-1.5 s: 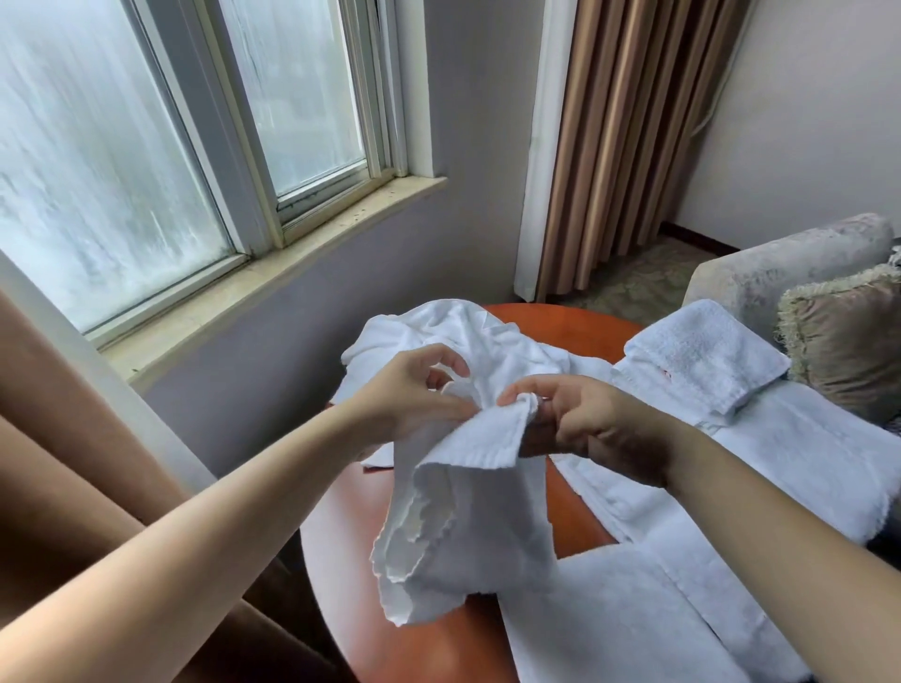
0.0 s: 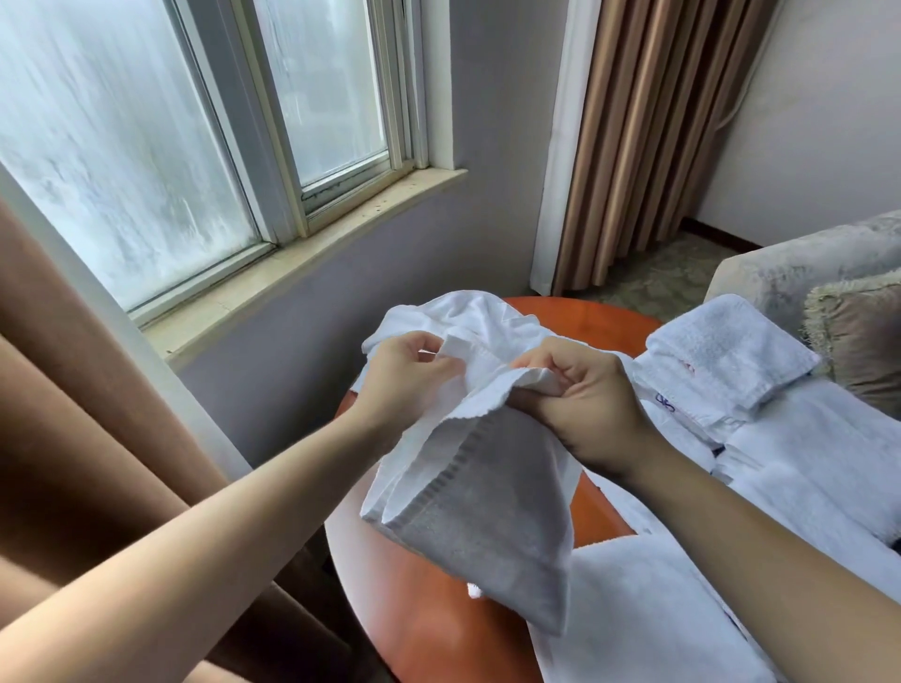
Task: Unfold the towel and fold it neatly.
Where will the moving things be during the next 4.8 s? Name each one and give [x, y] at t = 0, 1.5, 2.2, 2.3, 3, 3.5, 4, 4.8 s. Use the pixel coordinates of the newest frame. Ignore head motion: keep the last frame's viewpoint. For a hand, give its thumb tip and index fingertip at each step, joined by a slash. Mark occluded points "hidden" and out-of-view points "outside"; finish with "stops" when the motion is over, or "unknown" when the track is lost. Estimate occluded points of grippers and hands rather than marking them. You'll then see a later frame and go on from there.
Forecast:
white hand towel with label: [479, 493] [498, 504] [508, 509] [510, 512] [516, 526] [499, 526] [501, 521] [492, 510]
left hand: [462, 364]/[462, 362] [482, 357]/[477, 389] [474, 383]/[456, 412] [470, 380]/[454, 402] [499, 392]/[479, 412] [494, 389]/[498, 414] [511, 399]/[510, 414] [478, 423]/[472, 408]
right hand: [498, 389]/[526, 394] [494, 395]/[516, 407] [535, 372]/[559, 409] [542, 369]/[571, 397] [524, 421]/[521, 416] [479, 418]/[477, 408] [477, 410]/[494, 369] [531, 498]/[510, 459]

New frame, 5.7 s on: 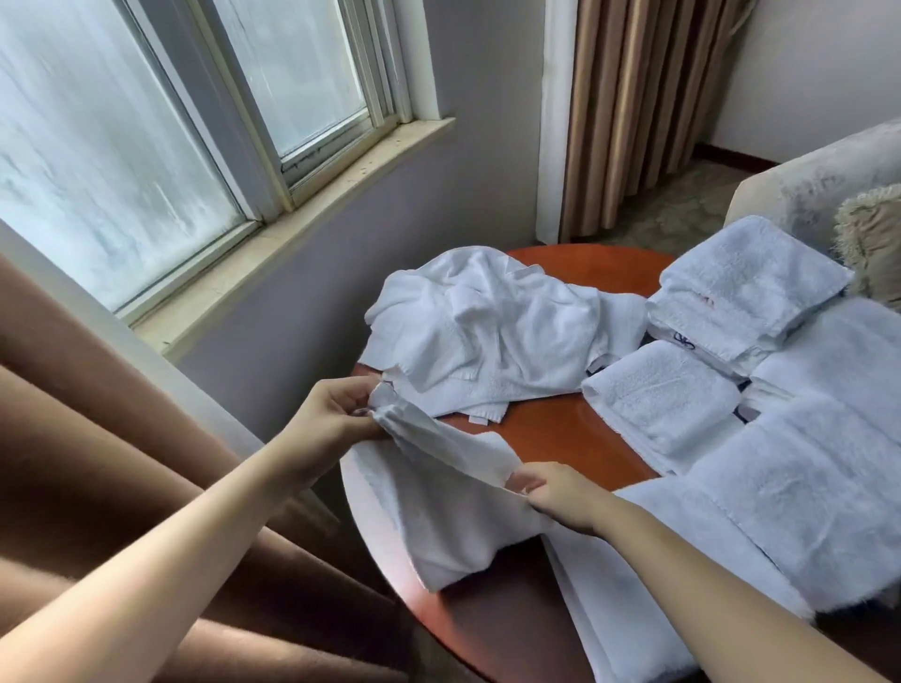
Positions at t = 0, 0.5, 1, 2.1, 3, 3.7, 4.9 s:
white hand towel with label: [443, 493] [415, 511] [434, 453] [492, 482] [496, 511] [486, 435] [489, 572]
left hand: [406, 427]/[412, 419] [345, 453]/[351, 444] [330, 388]/[331, 388] [369, 528]/[371, 513] [439, 515]/[466, 501] [470, 352]/[457, 333] [428, 668]/[429, 641]
right hand: [529, 499]/[500, 501] [481, 568]/[491, 552] [568, 412]/[557, 413] [627, 495]/[616, 473] [600, 504]/[588, 474] [566, 338]/[569, 331] [592, 597]/[587, 587]

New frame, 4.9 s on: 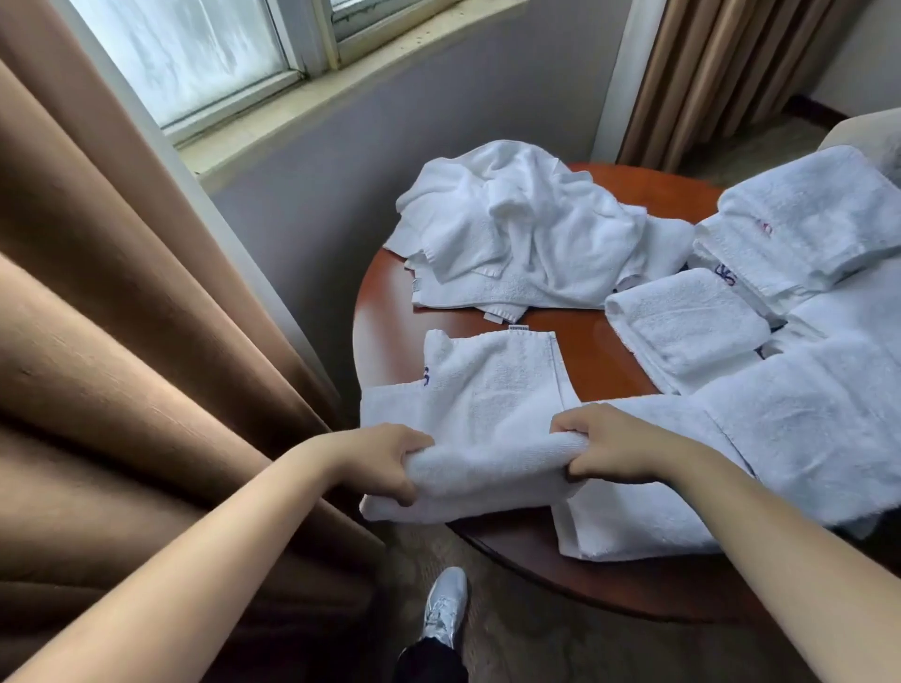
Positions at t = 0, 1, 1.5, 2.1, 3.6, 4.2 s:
white hand towel with label: [481, 430] [470, 385] [457, 372] [430, 449] [437, 398] [435, 387]
left hand: [411, 494]/[414, 476] [443, 332]/[447, 335] [412, 351]/[431, 341] [384, 459]/[387, 433] [411, 410]/[377, 399] [422, 422]/[389, 407]
right hand: [575, 469]/[572, 457] [520, 352]/[534, 344] [516, 344]/[500, 331] [492, 434]/[475, 402] [487, 433]/[521, 425] [490, 393]/[489, 380]

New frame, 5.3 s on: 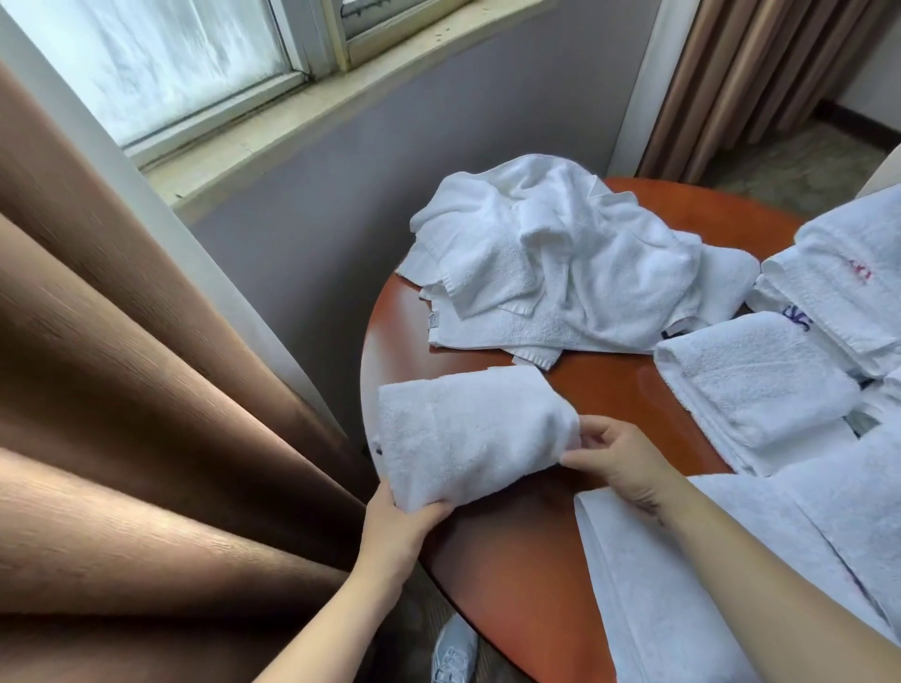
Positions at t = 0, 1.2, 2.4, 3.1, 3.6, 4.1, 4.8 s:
white hand towel with label: [473, 434] [471, 458] [520, 425] [514, 435] [630, 406] [600, 400] [609, 431]
left hand: [459, 504]/[436, 462] [462, 483]/[455, 459] [510, 373]/[488, 334] [491, 402]/[475, 370] [597, 375]/[619, 329] [595, 414]/[591, 371] [588, 361]/[576, 358]
right hand: [557, 458]/[549, 435] [493, 460]/[470, 431] [565, 399]/[638, 380] [526, 405]/[549, 416] [581, 411]/[570, 408] [667, 369]/[701, 333] [630, 322]/[636, 316]

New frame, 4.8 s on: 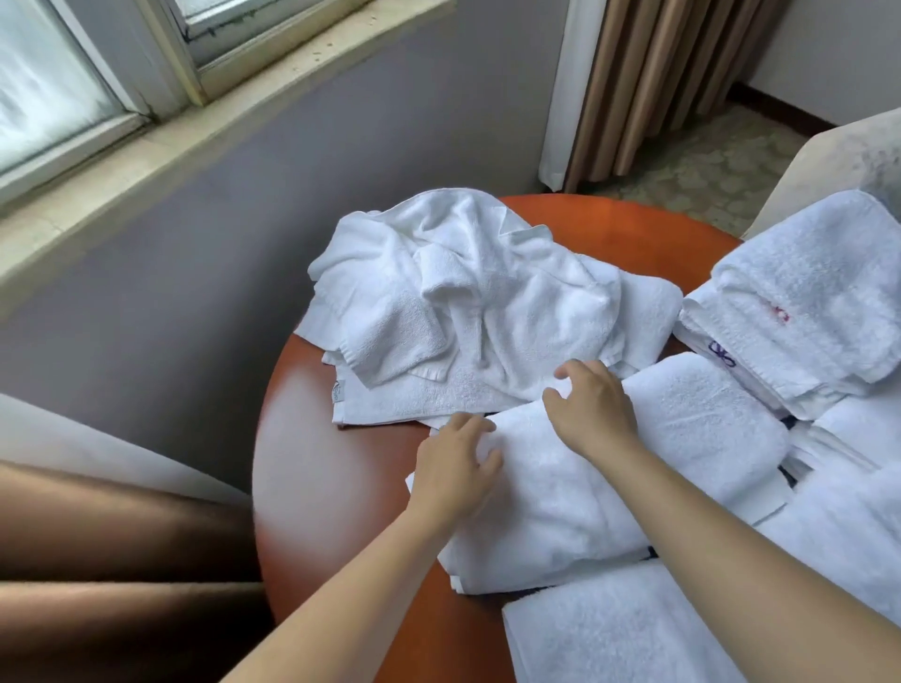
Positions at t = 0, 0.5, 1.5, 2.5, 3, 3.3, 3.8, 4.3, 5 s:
white hand towel with label: [542, 500] outside stops
white towel with purple flower logo: [458, 293] [459, 298] [507, 403] [436, 528] [432, 563] [414, 544] [416, 516] [459, 482] [418, 492]
left hand: [503, 444]/[496, 429] [482, 406]/[471, 383] [483, 426]/[503, 413] [420, 623]/[403, 551] outside/[461, 536] [373, 568]/[369, 511] [418, 507]/[406, 499] [470, 596]/[455, 462] [330, 499]/[323, 473]
right hand: [549, 385]/[557, 373] [555, 341]/[562, 337] [624, 427]/[546, 437] [427, 558]/[421, 533] [426, 495]/[414, 472] [462, 489]/[453, 451] [421, 574]/[408, 568] [489, 530]/[433, 512] [515, 491]/[497, 469]

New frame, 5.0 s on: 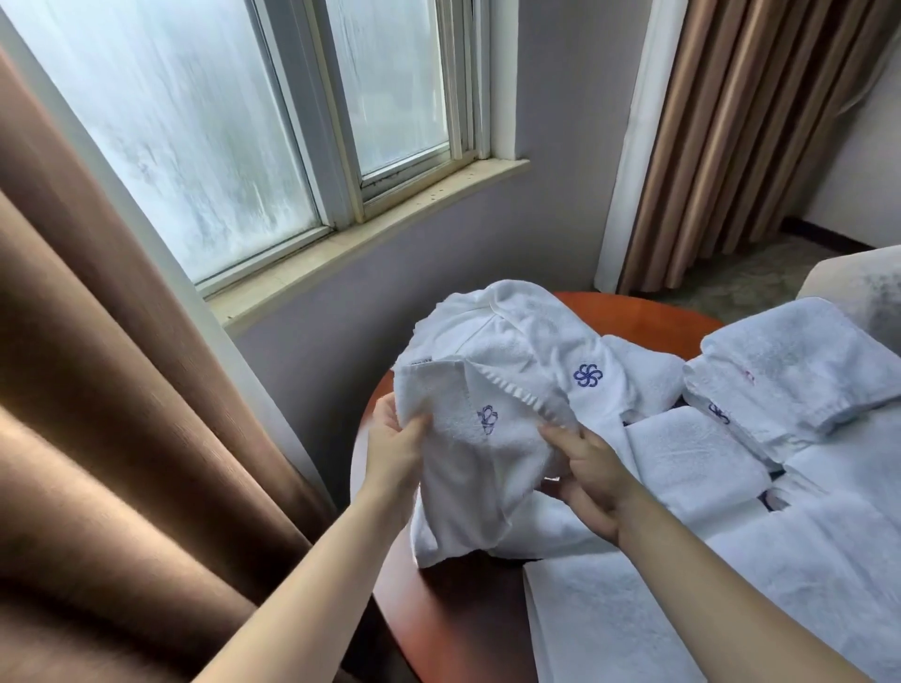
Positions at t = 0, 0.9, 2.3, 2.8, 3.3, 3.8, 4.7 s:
white towel with purple flower logo: [472, 451] [490, 442] [482, 454] [499, 451] [479, 436] [493, 442] [539, 398]
left hand: [430, 414]/[428, 400] [423, 405]/[431, 367] [445, 379]/[468, 377] [502, 396]/[515, 400] [450, 372]/[473, 389] [453, 382]/[467, 375] [519, 410]/[509, 385]
right hand: [530, 427]/[521, 418] [581, 399]/[596, 415] [524, 415]/[536, 423] [492, 374]/[498, 392] [530, 456]/[543, 452] [595, 402]/[610, 394] [513, 308]/[551, 341]

